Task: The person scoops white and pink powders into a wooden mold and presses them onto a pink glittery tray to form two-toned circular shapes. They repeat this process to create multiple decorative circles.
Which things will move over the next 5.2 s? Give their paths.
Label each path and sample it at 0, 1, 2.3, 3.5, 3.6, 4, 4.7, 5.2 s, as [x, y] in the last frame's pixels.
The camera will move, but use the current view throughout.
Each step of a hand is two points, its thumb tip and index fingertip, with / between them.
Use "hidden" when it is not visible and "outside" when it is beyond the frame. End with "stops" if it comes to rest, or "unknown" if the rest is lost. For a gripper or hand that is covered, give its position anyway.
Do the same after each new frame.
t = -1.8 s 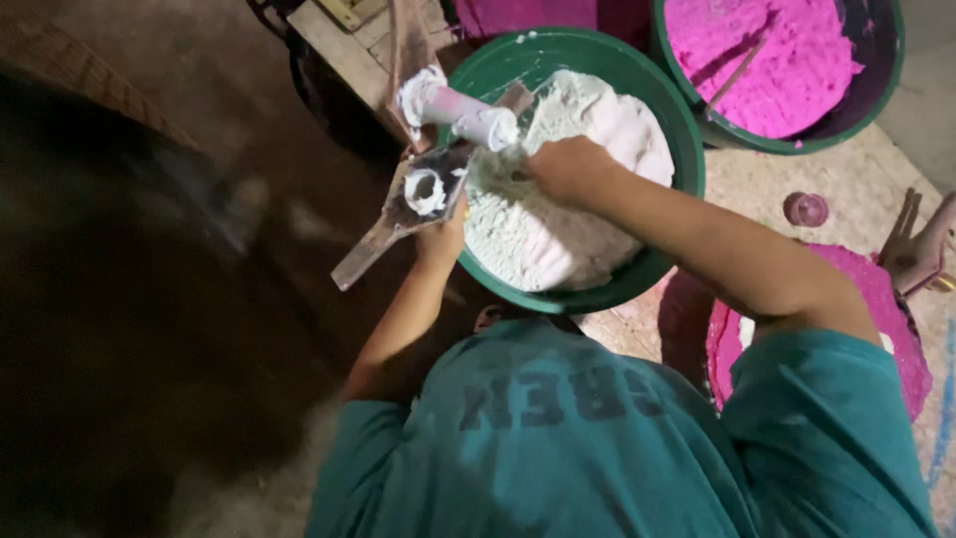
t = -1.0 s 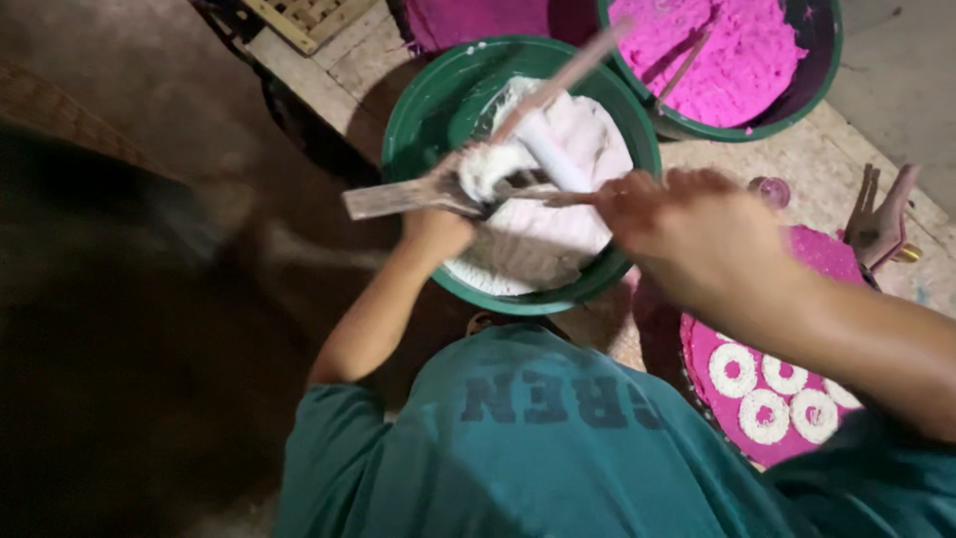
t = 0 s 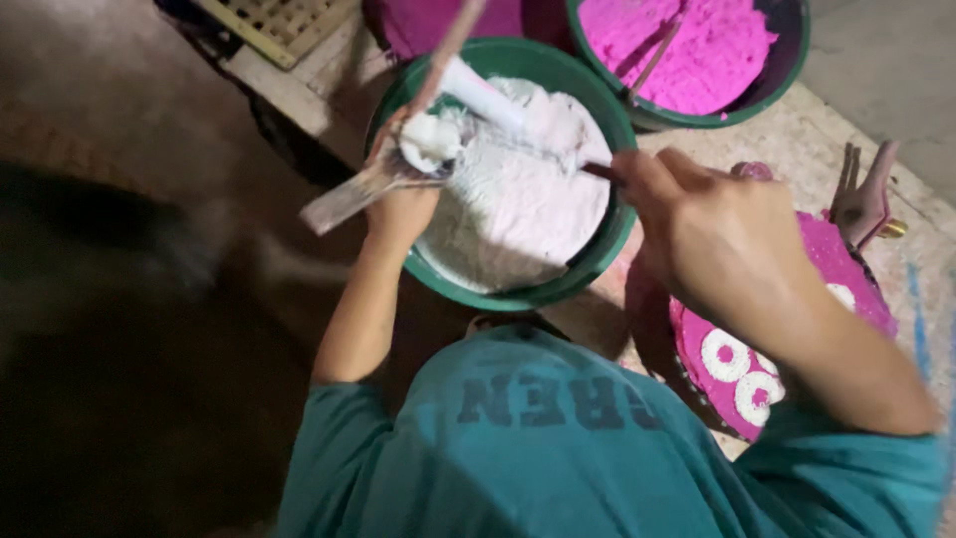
large wooden press with brass nozzle and white residue: [429, 145] [421, 74] [897, 442] [890, 409] [906, 413] [940, 393] [870, 340] [885, 338]
short wooden spatula: [586, 166] [546, 230] [669, 200] stops
left hand: [458, 157]/[433, 114] [455, 102]/[446, 83] [835, 406]/[892, 396] [885, 261]/outside [910, 283]/outside [890, 253]/[953, 257] [797, 202]/[824, 225] unknown
right hand: [626, 232]/[597, 175] [561, 248]/[539, 223] outside/[871, 461] [939, 466]/[813, 453] outside/[838, 466] outside/[928, 468] [931, 386]/[869, 417] [946, 385]/[897, 417]

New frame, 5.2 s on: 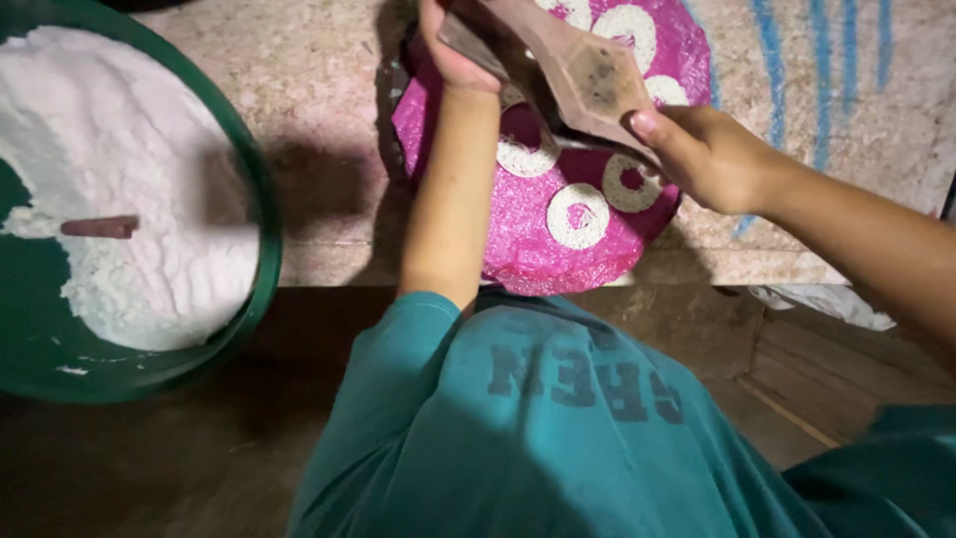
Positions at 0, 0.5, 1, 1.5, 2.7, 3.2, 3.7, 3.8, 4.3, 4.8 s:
large wooden press with brass nozzle and white residue: [583, 84] [553, 91] [754, 98] [765, 139] [495, 67] [496, 58] [486, 75] [505, 74] [678, 58] [735, 120]
thin pale plastic ring: [526, 146] [533, 134] [536, 126] [477, 111] [454, 121] [454, 121] [454, 121] [454, 121] [451, 117] [487, 193]
right hand: [641, 114]/[648, 152] [610, 119]/[614, 164] [831, 173]/[744, 150] [826, 219]/[743, 169] [554, 83]/[571, 121] [544, 79]/[562, 88] [535, 87]/[542, 103] [565, 81]/[573, 109] [743, 109]/[675, 125] [788, 177]/[704, 175]

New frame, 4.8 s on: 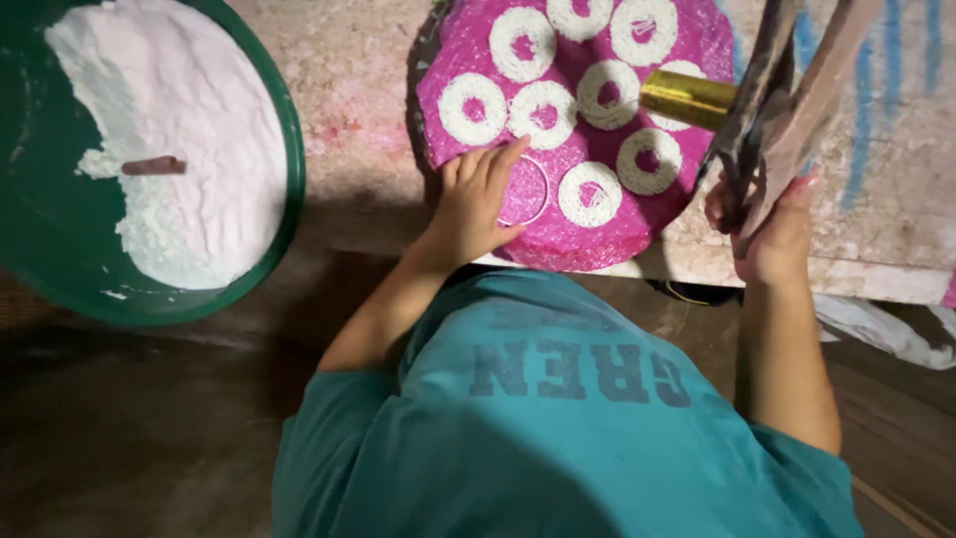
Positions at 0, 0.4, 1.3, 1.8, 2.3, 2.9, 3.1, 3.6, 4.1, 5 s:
large wooden press with brass nozzle and white residue: [765, 127] [542, 307] [138, 340] outside outside [18, 245] [47, 269] [11, 246] outside outside
short wooden spatula: [152, 166] [152, 166] [152, 166] [80, 171] [76, 235] outside [2, 301] outside outside outside
thin pale plastic ring: [515, 190] [487, 180] stops
left hand: [528, 230]/[524, 136] [557, 275]/[556, 259] [236, 360]/[270, 339] outside outside [52, 266]/outside [66, 259]/outside [33, 247]/outside [37, 244]/outside outside
right hand: [816, 184]/[731, 182] [627, 359]/[648, 278] [261, 168]/[222, 171] [83, 173]/[63, 145] [86, 238]/[91, 228] [10, 240]/outside [42, 297]/[2, 280] outside outside [40, 198]/outside

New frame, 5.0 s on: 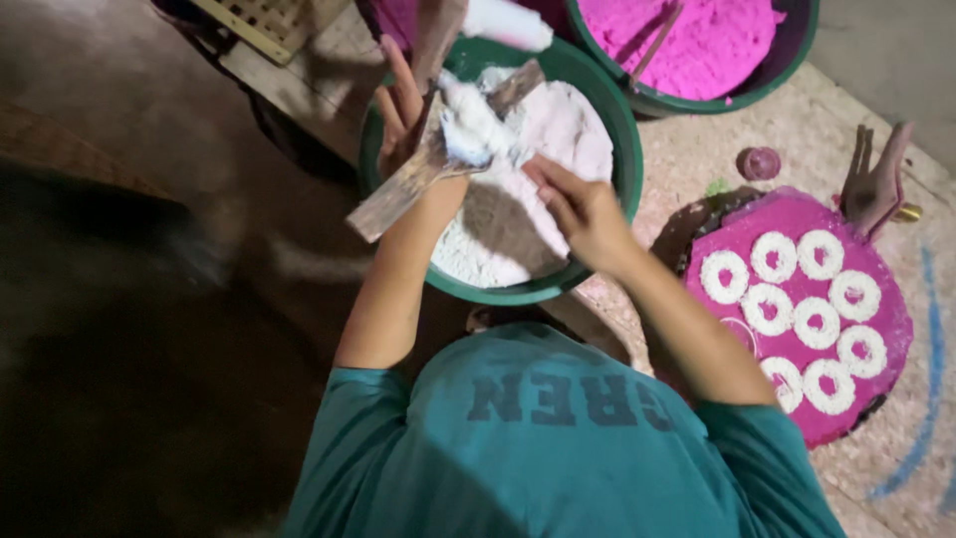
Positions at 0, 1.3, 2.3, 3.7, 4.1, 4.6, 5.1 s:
large wooden press with brass nozzle and white residue: [460, 133] [935, 392] [877, 346] [809, 328] outside outside outside
short wooden spatula: [532, 169] [525, 221] stops
thin pale plastic ring: [732, 342] [732, 342] [732, 342] hidden [733, 336] [692, 297] [621, 296]
left hand: [463, 132]/[440, 88] [834, 371]/[845, 340] [747, 252]/[791, 236] unknown
right hand: [543, 188]/[536, 153] outside [924, 374]/[856, 397] [855, 363]/[814, 378] outside/[951, 438] outside [933, 488]/outside

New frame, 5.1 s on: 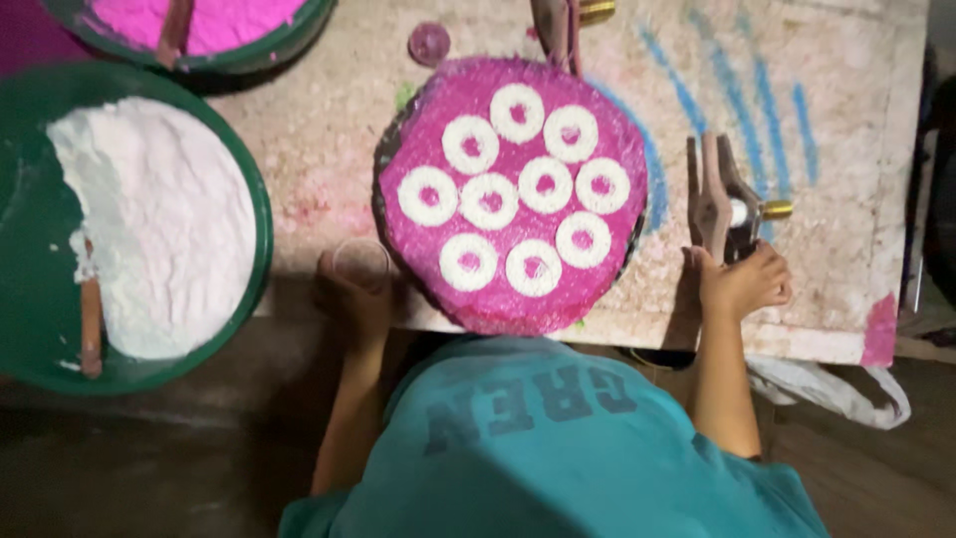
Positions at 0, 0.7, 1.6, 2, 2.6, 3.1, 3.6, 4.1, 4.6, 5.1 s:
large wooden press with brass nozzle and white residue: [727, 209] [729, 185] stops
small wooden press with brass nozzle and pink residue: [559, 21] [579, 3] [469, 113] [470, 112] [470, 87] [380, 335] [266, 452] [71, 326] [62, 245] outside
long wooden spatula: [176, 30] [176, 30] [176, 30] [176, 30] [176, 30] [176, 30] [176, 30] [176, 30] [176, 30] outside
thin pale plastic ring: [360, 266] [379, 259] stops
left hand: [393, 268]/[330, 252] [402, 285]/[354, 262] [394, 56]/[407, 80] [399, 55]/[411, 80] [425, 148]/[401, 115] [485, 305]/[533, 268] [368, 379]/[380, 354] [234, 338]/[268, 320] [174, 296]/[175, 264] [94, 222]/[103, 224]
right hand: [696, 241]/[764, 235] [574, 1]/outside [519, 112]/[542, 148] [513, 112]/[529, 143] [526, 96]/[523, 132] [525, 297]/[537, 221] [521, 375]/[528, 326] [267, 139]/[224, 158] [176, 161]/[105, 162] [78, 83]/outside

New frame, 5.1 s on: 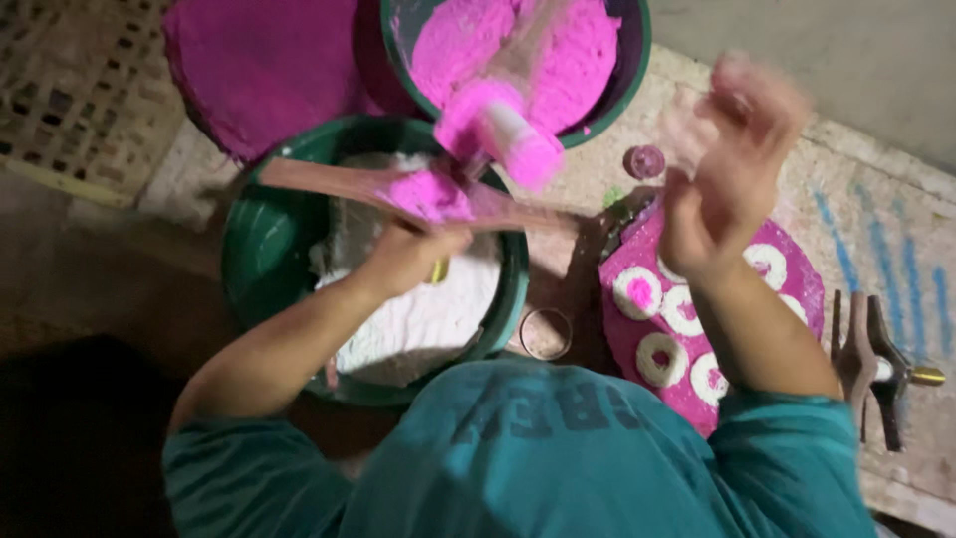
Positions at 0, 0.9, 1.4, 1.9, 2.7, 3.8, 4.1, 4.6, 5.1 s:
small wooden press with brass nozzle and pink residue: [445, 187] [362, 30] [359, 22] [440, 85] [465, 144] [457, 156] [439, 152] [410, 112] [403, 66]
long wooden spatula: [515, 50] [504, 1] [463, 50] [573, 83] [627, 144] [676, 126] [652, 161] [651, 175] [530, 155]
left hand: [458, 234]/[456, 236] [389, 48]/[391, 42] [389, 42]/[387, 38] [453, 107]/[428, 55] [484, 171]/[483, 122] [468, 174]/[462, 114] [459, 173]/[467, 126] [438, 126]/[417, 66] [440, 75]/[426, 19]
right hand: [647, 166]/[634, 144] [515, 12]/[501, 1] [471, 81]/[455, 51] [601, 88]/[573, 77] [528, 173]/[518, 149] [571, 165]/[560, 145] [582, 189]/[568, 166] [581, 173]/[571, 142] [524, 182]/[510, 144]

